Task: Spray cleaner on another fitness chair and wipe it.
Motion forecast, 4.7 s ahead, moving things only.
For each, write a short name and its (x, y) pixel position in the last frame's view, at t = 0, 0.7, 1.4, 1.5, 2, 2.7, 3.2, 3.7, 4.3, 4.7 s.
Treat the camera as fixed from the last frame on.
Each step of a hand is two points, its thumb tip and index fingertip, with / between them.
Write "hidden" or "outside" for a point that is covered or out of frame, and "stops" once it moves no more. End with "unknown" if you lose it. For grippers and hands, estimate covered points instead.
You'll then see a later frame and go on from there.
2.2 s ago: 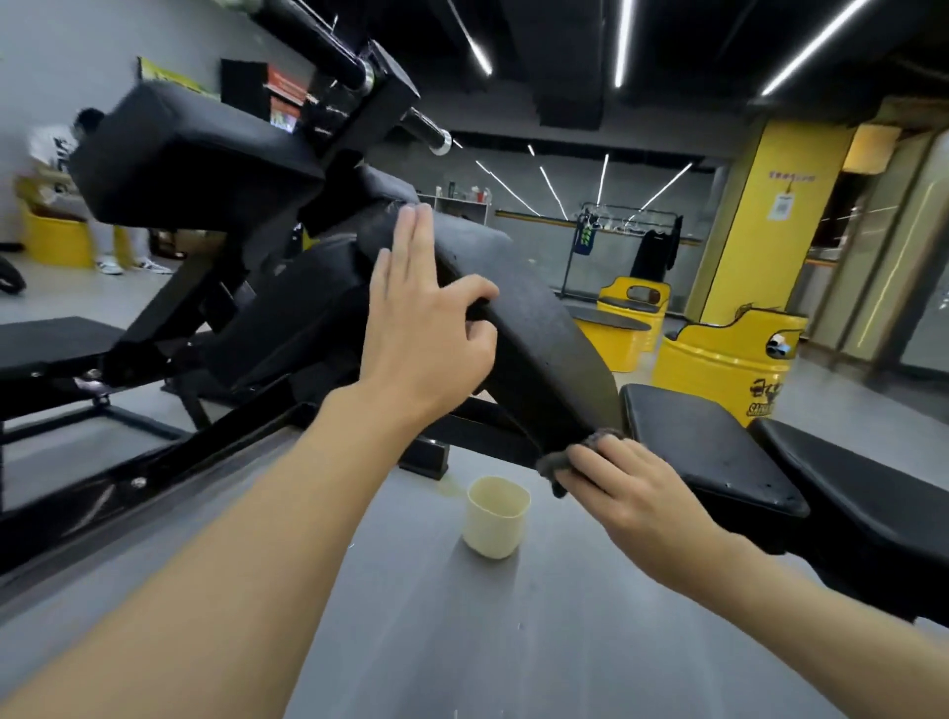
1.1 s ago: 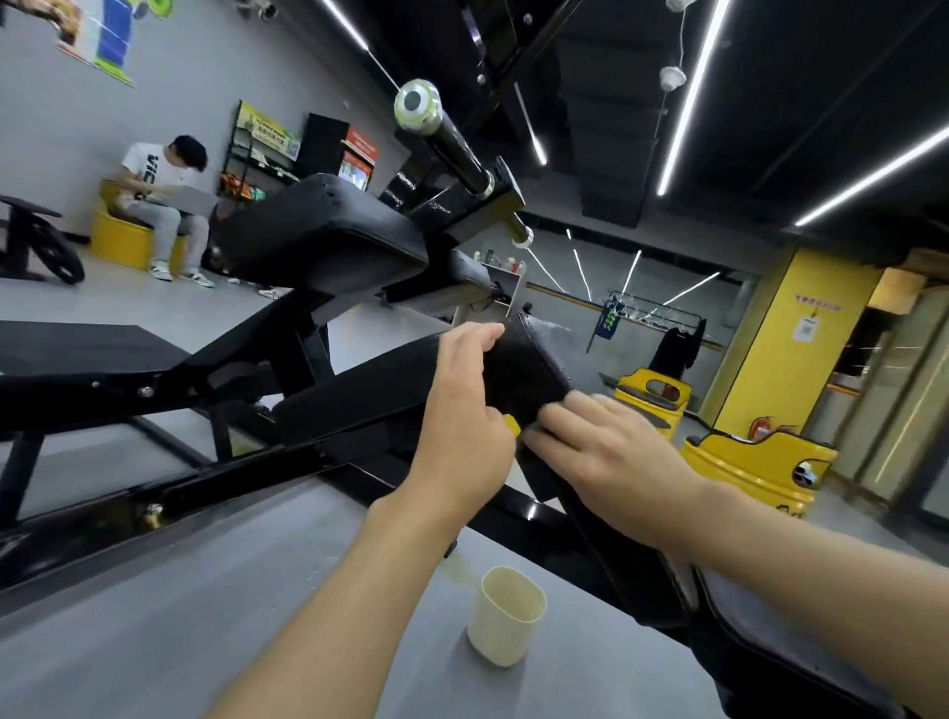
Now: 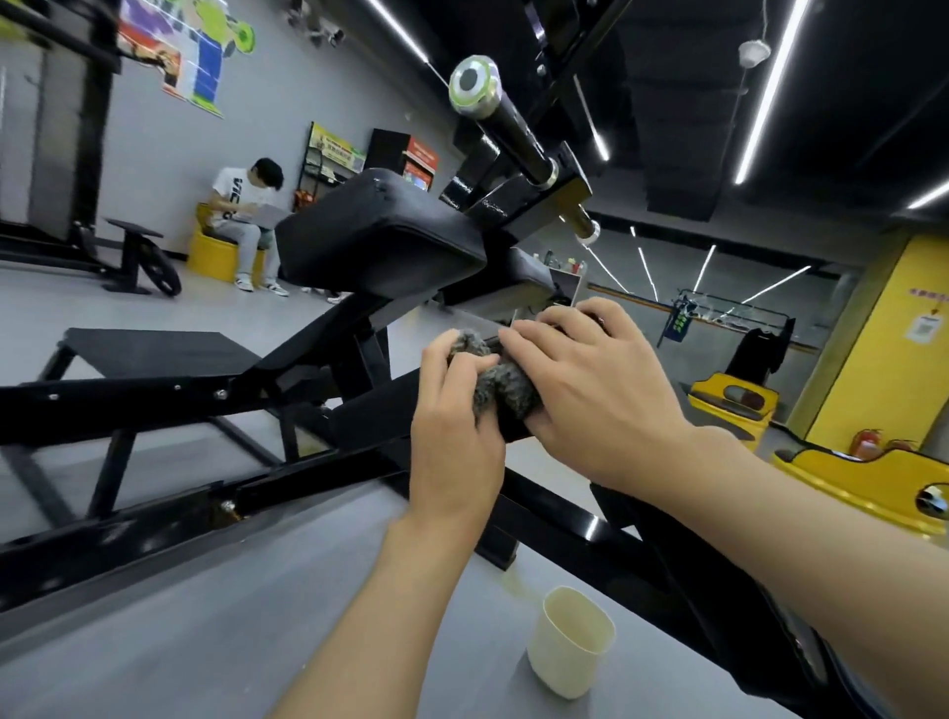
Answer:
dark grey cleaning cloth: (498, 378) (368, 409) (510, 376) (639, 401) outside hidden hidden hidden outside outside
left hand: (472, 396)/(490, 366) (357, 429)/(366, 403) (519, 390)/(533, 394) (647, 418)/(674, 424) unknown
right hand: (535, 390)/(520, 343) (500, 408)/(519, 354) (549, 416)/(536, 359) (681, 453)/(658, 402) unknown

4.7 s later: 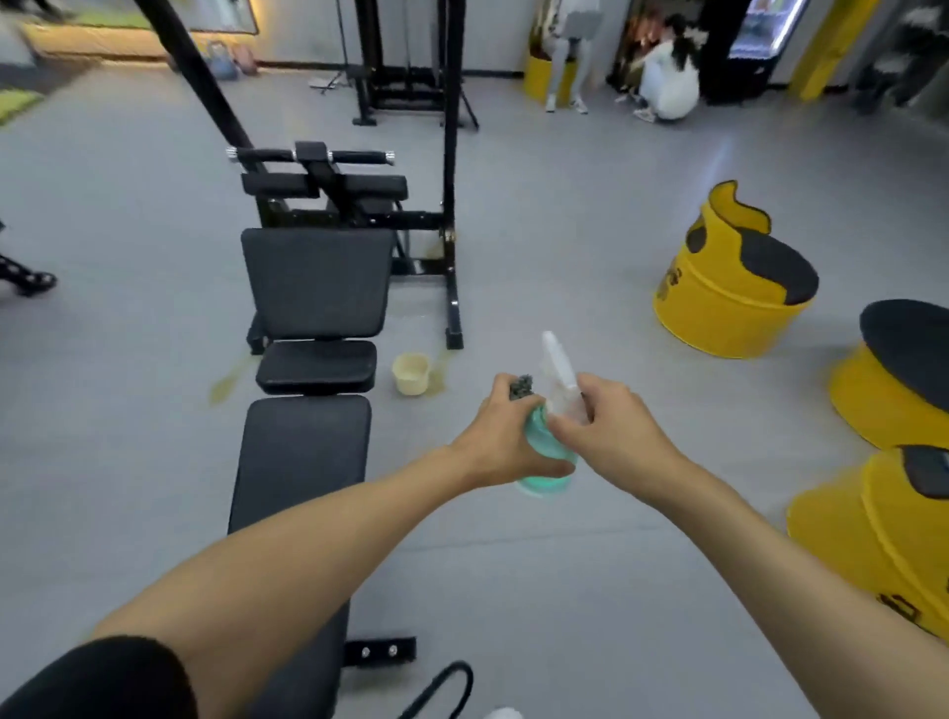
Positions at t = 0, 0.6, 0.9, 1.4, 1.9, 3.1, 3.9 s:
dark grey cleaning cloth: (520, 388) (449, 329) (415, 363) (424, 557) (418, 582) (403, 341) (414, 290)
teal spray bottle with white trigger: (550, 431) (478, 351) (442, 376) (444, 502) (433, 515) (420, 336) (420, 313)
left hand: (568, 470)/(558, 423) (521, 347)/(494, 324) (476, 360)/(430, 349) (427, 557)/(428, 552) (425, 583)/(423, 580) (403, 344)/(400, 340) (413, 291)/(413, 284)
right hand: (554, 413)/(559, 416) (484, 341)/(456, 306) (432, 366)/(400, 356) (430, 520)/(423, 520) (429, 523)/(430, 516) (424, 319)/(420, 315) (422, 292)/(421, 292)

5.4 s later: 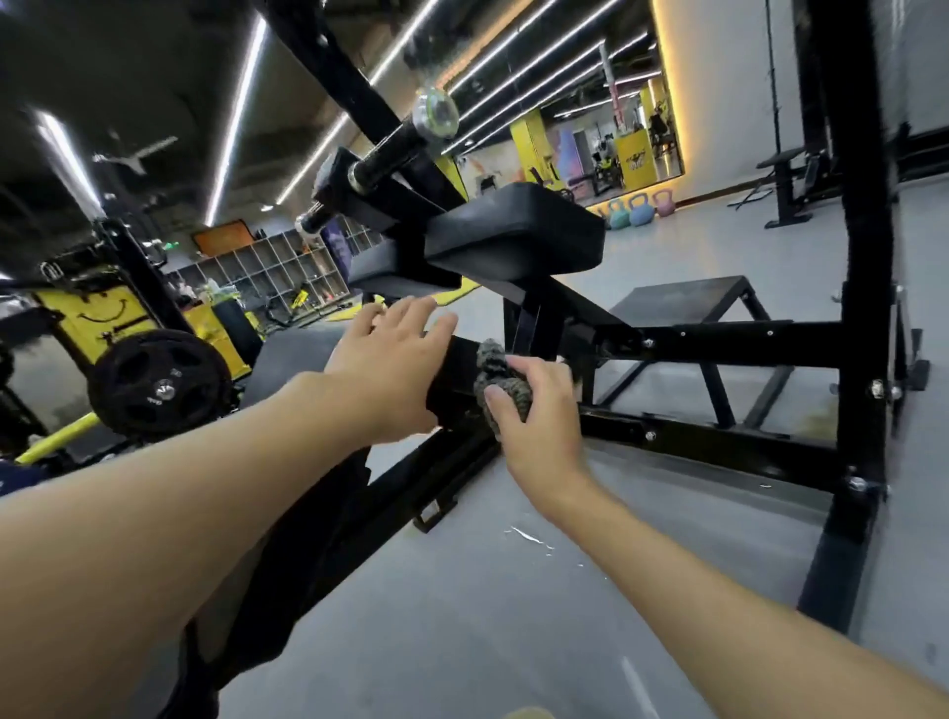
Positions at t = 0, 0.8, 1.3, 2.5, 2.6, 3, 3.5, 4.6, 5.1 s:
dark grey cleaning cloth: (501, 385) (525, 367) (542, 372) (400, 352) (381, 344) (339, 402) (259, 614) (212, 685) outside
left hand: (439, 415)/(447, 313) (457, 377)/(442, 326) (454, 377)/(436, 331) (282, 393)/(314, 367) (268, 430)/(319, 389) (275, 455)/(316, 394) (183, 628)/(250, 547) outside outside
right hand: (496, 383)/(504, 355) (530, 373)/(525, 361) (547, 380)/(544, 371) (402, 357)/(399, 325) (383, 358)/(380, 332) (352, 421)/(347, 406) (274, 627)/(267, 613) (214, 703)/(209, 683) outside

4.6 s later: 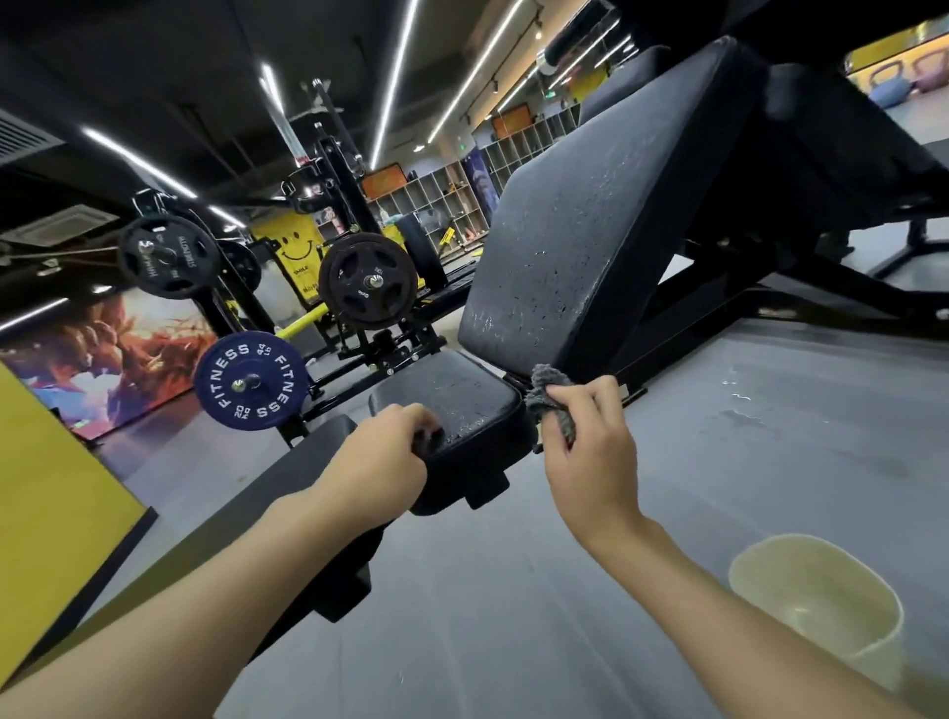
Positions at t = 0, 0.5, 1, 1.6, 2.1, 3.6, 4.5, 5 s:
dark grey cleaning cloth: (549, 400) (468, 461) (394, 502) (306, 586) outside outside outside outside
left hand: (394, 455)/(439, 424) (380, 482)/(429, 430) (277, 533)/(335, 483) (114, 672)/(173, 622) outside/(156, 673) outside outside outside
right hand: (550, 415)/(547, 397) (470, 476)/(467, 474) (395, 518)/(395, 489) (328, 589)/(317, 584) outside/(141, 706) outside outside outside

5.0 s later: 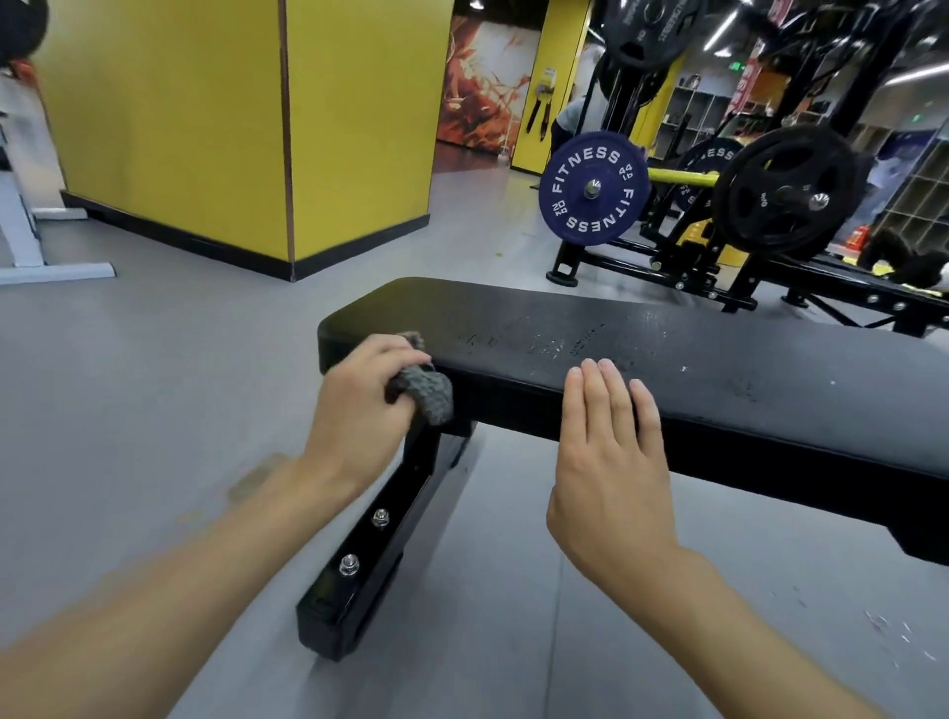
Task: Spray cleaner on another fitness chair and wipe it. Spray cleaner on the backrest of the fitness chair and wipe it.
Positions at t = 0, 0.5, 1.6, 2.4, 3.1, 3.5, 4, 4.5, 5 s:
dark grey cleaning cloth: (421, 385) (821, 448) outside hidden hidden hidden hidden hidden hidden
left hand: (401, 390)/(421, 362) (793, 448)/(851, 428) outside unknown
right hand: (593, 461)/(590, 378) (853, 550)/(829, 442) outside unknown

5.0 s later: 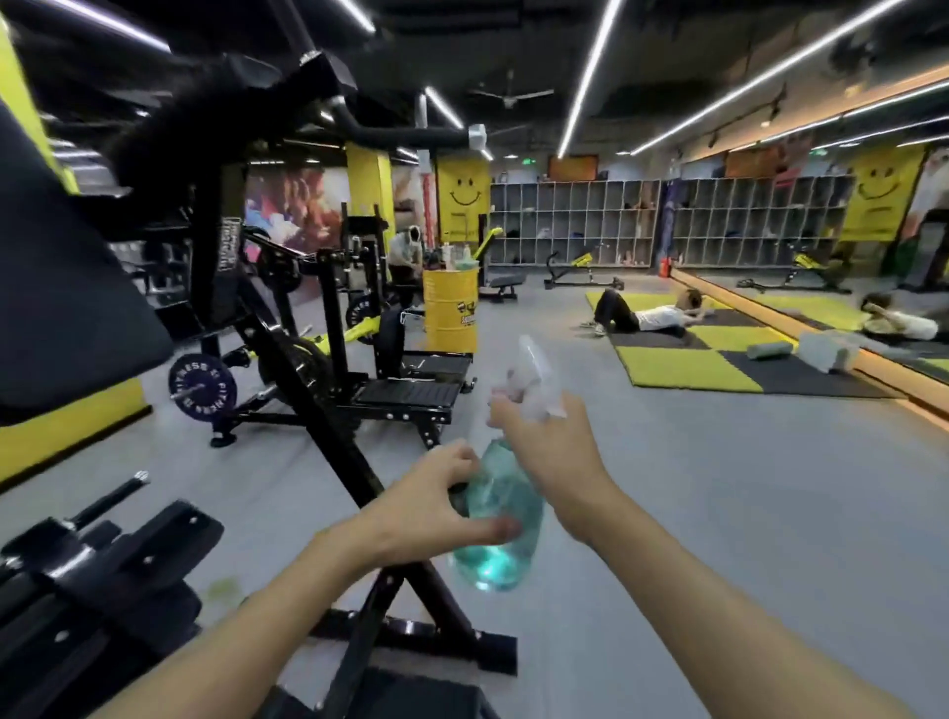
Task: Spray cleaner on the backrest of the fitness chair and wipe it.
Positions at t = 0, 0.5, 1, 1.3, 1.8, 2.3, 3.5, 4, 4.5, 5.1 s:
dark grey cleaning cloth: (460, 498) (435, 359) (204, 339) (12, 292) outside outside outside outside outside outside
teal spray bottle with white trigger: (504, 489) (464, 351) (362, 334) (204, 289) (61, 134) (78, 120) (188, 204) (172, 234) (198, 248) outside
left hand: (521, 527)/(505, 506) (484, 361)/(447, 358) (197, 337)/(220, 321) (9, 268)/outside outside outside outside outside outside outside
right hand: (496, 405)/(500, 415) (445, 304)/(437, 300) (334, 290)/(311, 257) (164, 247)/(153, 238) outside (5, 44)/outside (128, 176)/(101, 158) (134, 223)/(82, 215) (153, 233)/(105, 215) outside

